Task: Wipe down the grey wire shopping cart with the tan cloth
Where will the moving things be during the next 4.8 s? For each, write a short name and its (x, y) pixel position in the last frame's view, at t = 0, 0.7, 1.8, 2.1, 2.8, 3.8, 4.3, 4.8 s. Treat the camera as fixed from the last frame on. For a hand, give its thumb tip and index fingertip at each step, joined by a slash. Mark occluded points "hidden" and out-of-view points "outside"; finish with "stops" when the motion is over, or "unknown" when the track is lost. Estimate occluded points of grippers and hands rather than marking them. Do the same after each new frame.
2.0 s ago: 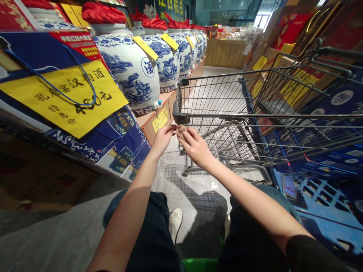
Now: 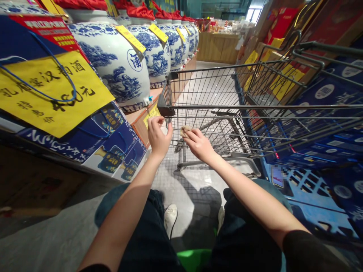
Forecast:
tan cloth: (185, 131) (192, 128) (200, 128) (207, 125) (216, 126) (221, 124) (212, 127) (223, 116)
left hand: (169, 124)/(166, 120) (180, 132)/(184, 128) (181, 132)/(184, 128) (180, 133)/(184, 127) (180, 132)/(184, 127) (189, 139)/(194, 127) (191, 136)/(194, 126) (192, 135)/(194, 127)
right hand: (187, 138)/(181, 137) (191, 133)/(186, 132) (202, 133)/(196, 134) (205, 132)/(200, 134) (214, 130)/(208, 129) (222, 131)/(216, 122) (210, 146)/(205, 132) (220, 137)/(213, 125)

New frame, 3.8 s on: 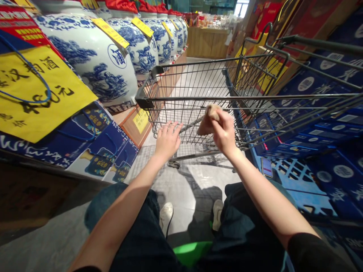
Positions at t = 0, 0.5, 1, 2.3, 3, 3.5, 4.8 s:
tan cloth: (209, 119) (200, 123) (210, 112) (216, 119) (218, 120) (215, 121) (212, 128)
right hand: (209, 127)/(204, 118) (200, 142)/(194, 129) (208, 133)/(200, 121) (216, 125)/(210, 121) (224, 122)/(219, 118) (212, 132)/(209, 120) (215, 127)/(220, 127)

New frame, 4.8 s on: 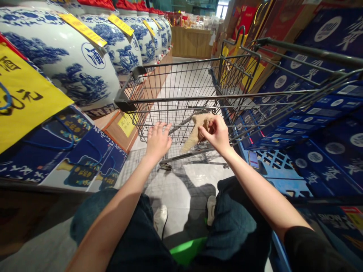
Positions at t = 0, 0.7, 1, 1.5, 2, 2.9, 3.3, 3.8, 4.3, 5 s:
tan cloth: (199, 128) (194, 139) (191, 141) (187, 138) (207, 123) (207, 125) (208, 122) (207, 125) (208, 126) (217, 123)
left hand: (169, 136)/(170, 124) (190, 145)/(190, 128) (183, 143)/(188, 128) (185, 138)/(186, 136) (197, 135)/(202, 125) stops
right hand: (201, 127)/(206, 126) (195, 130)/(196, 123) (192, 135)/(187, 131) (187, 144)/(182, 132) (212, 132)/(204, 119) (208, 126)/(205, 121) (213, 122)/(211, 120) (214, 122)/(211, 124) (210, 130)/(208, 124) (220, 127)/(216, 119)

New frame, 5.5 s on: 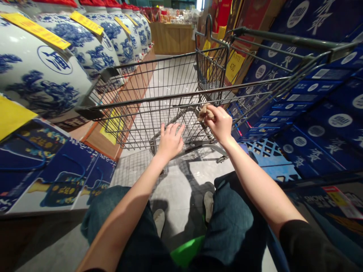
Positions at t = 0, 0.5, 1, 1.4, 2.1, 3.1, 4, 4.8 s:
tan cloth: (205, 113) (209, 113) (205, 117) (218, 111) (214, 111) (225, 107) (226, 107) (219, 113)
right hand: (206, 119)/(202, 111) (211, 116)/(207, 109) (209, 121)/(206, 116) (220, 116)/(215, 110) (216, 115)/(211, 108) (227, 110)/(224, 105) (227, 106)/(225, 105) (220, 118)/(218, 117)

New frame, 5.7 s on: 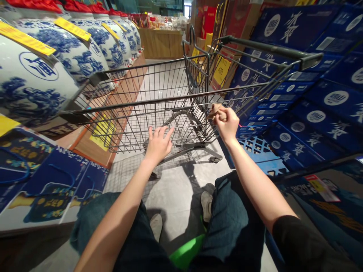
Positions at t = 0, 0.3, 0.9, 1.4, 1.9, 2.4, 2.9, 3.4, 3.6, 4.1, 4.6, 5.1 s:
tan cloth: (217, 113) (203, 126) (214, 113) (214, 111) (207, 120) (218, 110) (220, 110) (210, 121) (223, 109) (215, 116) (208, 122) (212, 119)
right hand: (216, 117)/(215, 115) (208, 124)/(207, 123) (212, 117)/(209, 114) (214, 113)/(212, 110) (209, 119)/(207, 118) (218, 113)/(216, 109) (223, 113)/(221, 110) (212, 123)/(211, 122) (223, 112)/(220, 109) (214, 119)/(212, 117) (210, 124)/(208, 123) (213, 120)/(211, 118)

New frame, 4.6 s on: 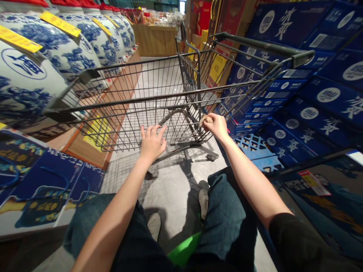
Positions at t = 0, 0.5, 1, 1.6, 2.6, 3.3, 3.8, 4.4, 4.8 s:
tan cloth: (205, 121) (208, 117) (235, 99) (216, 112) (212, 115) (218, 109) (221, 110) (219, 118) (217, 123)
right hand: (206, 122)/(204, 121) (209, 118)/(207, 117) (234, 101)/(234, 99) (218, 113)/(217, 112) (214, 117)/(212, 116) (218, 115)/(215, 112) (221, 117)/(220, 115) (221, 119)/(219, 117) (222, 120)/(219, 117)

